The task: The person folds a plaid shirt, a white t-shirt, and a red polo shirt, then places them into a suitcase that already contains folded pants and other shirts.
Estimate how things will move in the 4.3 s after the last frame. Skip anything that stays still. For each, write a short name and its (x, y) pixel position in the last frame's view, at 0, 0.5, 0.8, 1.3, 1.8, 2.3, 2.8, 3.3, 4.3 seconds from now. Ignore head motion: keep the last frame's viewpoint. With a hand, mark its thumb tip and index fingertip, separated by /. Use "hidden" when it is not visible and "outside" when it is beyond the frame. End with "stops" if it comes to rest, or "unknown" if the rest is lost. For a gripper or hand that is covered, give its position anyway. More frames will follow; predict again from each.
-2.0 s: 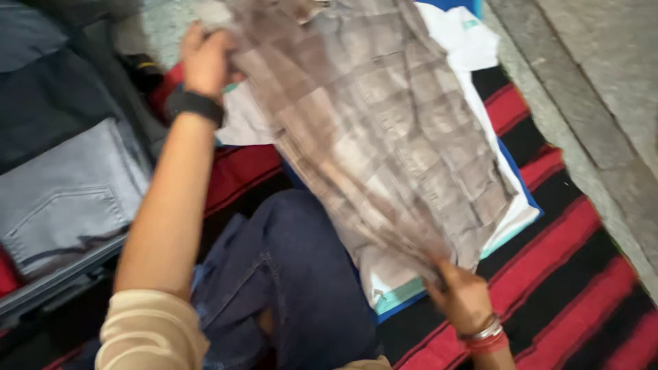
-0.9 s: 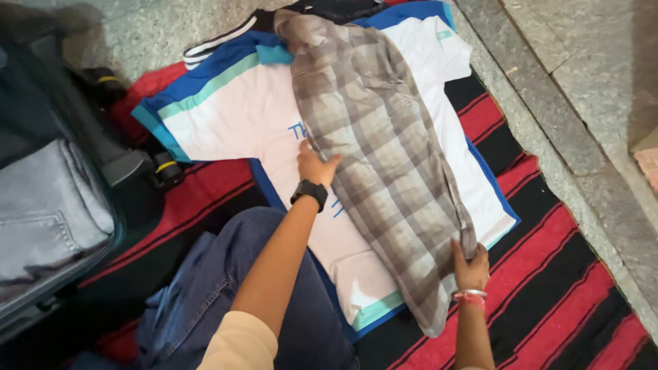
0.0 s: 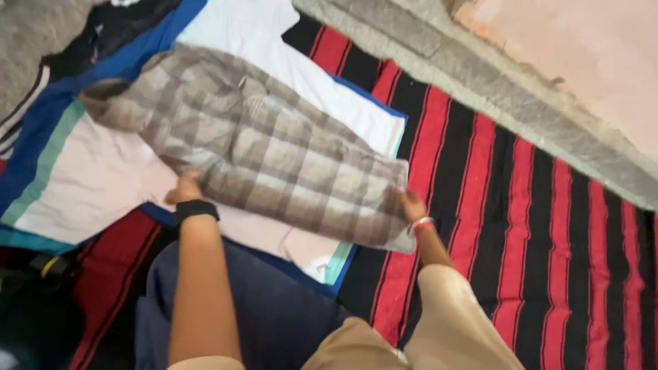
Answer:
brown plaid shirt: (262, 149) (283, 148) (276, 152) (288, 161) (311, 170) (308, 175) (252, 163) (239, 166) (238, 169)
left hand: (196, 171)/(182, 181) (195, 152)/(157, 157) (187, 151)/(185, 146) (220, 165)/(212, 152) (250, 187)/(219, 177) (280, 223)/(259, 170) (126, 157)/(115, 158) (108, 168)/(101, 167) (95, 178)/(97, 177)
right hand: (396, 185)/(401, 189) (424, 189)/(447, 175) (282, 208)/(297, 164) (260, 202)/(257, 178) (307, 187)/(338, 171) (295, 184)/(302, 178) (250, 113)/(258, 73) (269, 133)/(263, 118) (395, 77)/(393, 80)

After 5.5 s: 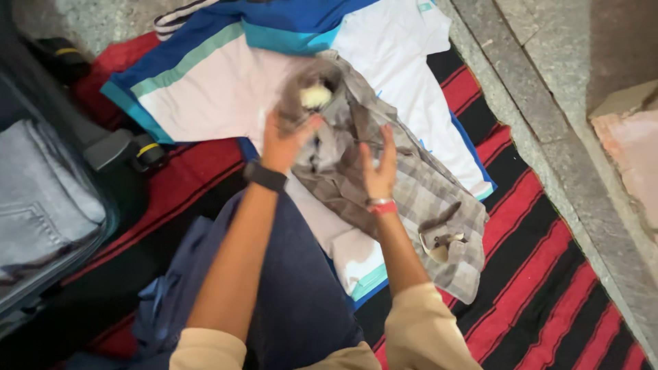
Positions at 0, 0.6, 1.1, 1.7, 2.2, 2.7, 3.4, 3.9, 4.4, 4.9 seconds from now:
brown plaid shirt: (375, 170) (421, 178) (438, 177) (441, 185) (428, 184) (438, 177) (429, 177) (453, 211) (332, 278) (223, 325)
left hand: (315, 121)/(302, 97) (360, 167)/(335, 141) (400, 184)/(400, 153) (405, 216)/(423, 200) (389, 204)/(366, 187) (410, 196)/(405, 179) (395, 228)/(395, 194) (400, 228)/(397, 205) (71, 293)/(163, 222) (148, 319)/(159, 252)
right hand: (367, 144)/(381, 125) (398, 202)/(428, 190) (355, 198)/(397, 184) (415, 246)/(439, 240) (372, 244)/(423, 219) (405, 224)/(406, 217) (435, 215)/(447, 219) (468, 240)/(474, 239) (422, 242)/(408, 216) (345, 222)/(355, 199)

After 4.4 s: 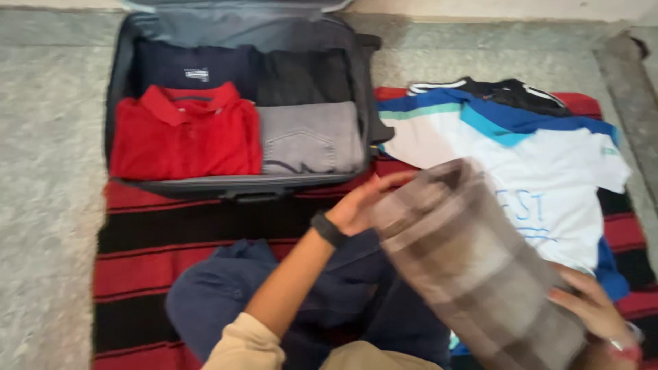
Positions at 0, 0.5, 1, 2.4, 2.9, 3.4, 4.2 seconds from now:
brown plaid shirt: (481, 269) (408, 256) (426, 231) (340, 178) (278, 34) (287, 57) (300, 54)
left hand: (377, 182)/(410, 177) (370, 228)/(377, 202) (354, 202)/(344, 180) (274, 180)/(251, 150) (241, 25)/(207, 18) (249, 51)/(229, 56) (301, 85)/(284, 47)
right hand: (549, 293)/(540, 268) (477, 257)/(486, 247) (491, 235)/(493, 218) (389, 193)/(414, 152) (320, 23)/(344, 5) (320, 44)/(329, 23) (306, 88)/(322, 48)

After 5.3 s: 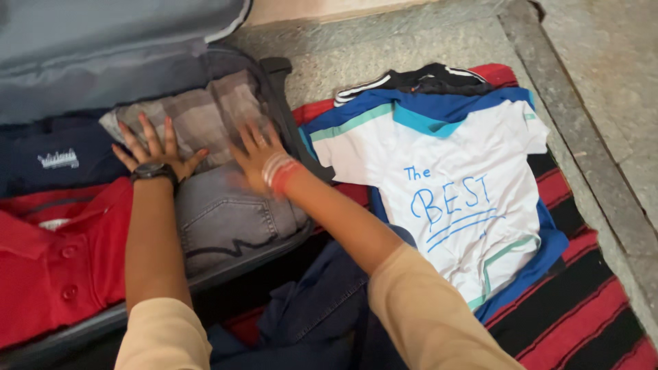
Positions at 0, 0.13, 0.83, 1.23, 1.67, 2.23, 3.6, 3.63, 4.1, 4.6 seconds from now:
brown plaid shirt: (190, 125) (196, 125) (201, 134) stops
white t-shirt with blue lettering: (452, 195) (452, 195) (452, 195) (452, 195) (452, 195) (452, 195) (450, 194) (454, 193) (474, 260) (497, 291)
left hand: (208, 153)/(168, 118) (207, 153)/(166, 120) (291, 261)/(283, 223) (287, 267)/(276, 227) (285, 272)/(276, 231) (282, 277)/(271, 235) (311, 283)/(317, 259) (317, 284)/(324, 262) (357, 216)/(355, 212) (388, 137)/(380, 129)
right hand: (237, 189)/(236, 148) (282, 253)/(280, 208) (309, 281)/(307, 227) (394, 334)/(411, 294) (402, 334)/(418, 301) (401, 337)/(416, 304) (501, 307)/(505, 303) (500, 308)/(507, 305) outside outside

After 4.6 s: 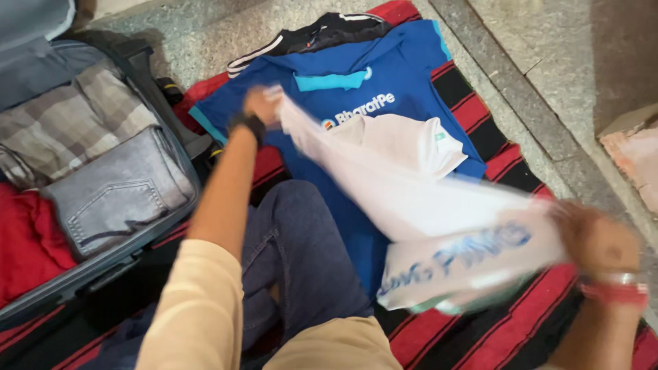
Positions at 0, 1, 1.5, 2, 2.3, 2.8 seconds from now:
white t-shirt with blue lettering: (427, 206) (314, 187) (398, 124) (395, 142) (394, 140) (401, 141)
left hand: (284, 80)/(277, 74) (125, 73)/(142, 52) (307, 114)/(294, 81) (295, 183)/(293, 175) (291, 168)/(288, 161) (289, 163)/(285, 154)
right hand: (556, 222)/(559, 208) (618, 143)/(647, 124) (488, 193)/(509, 185) (472, 237)/(472, 251) (476, 253)/(481, 245) (511, 252)/(508, 249)

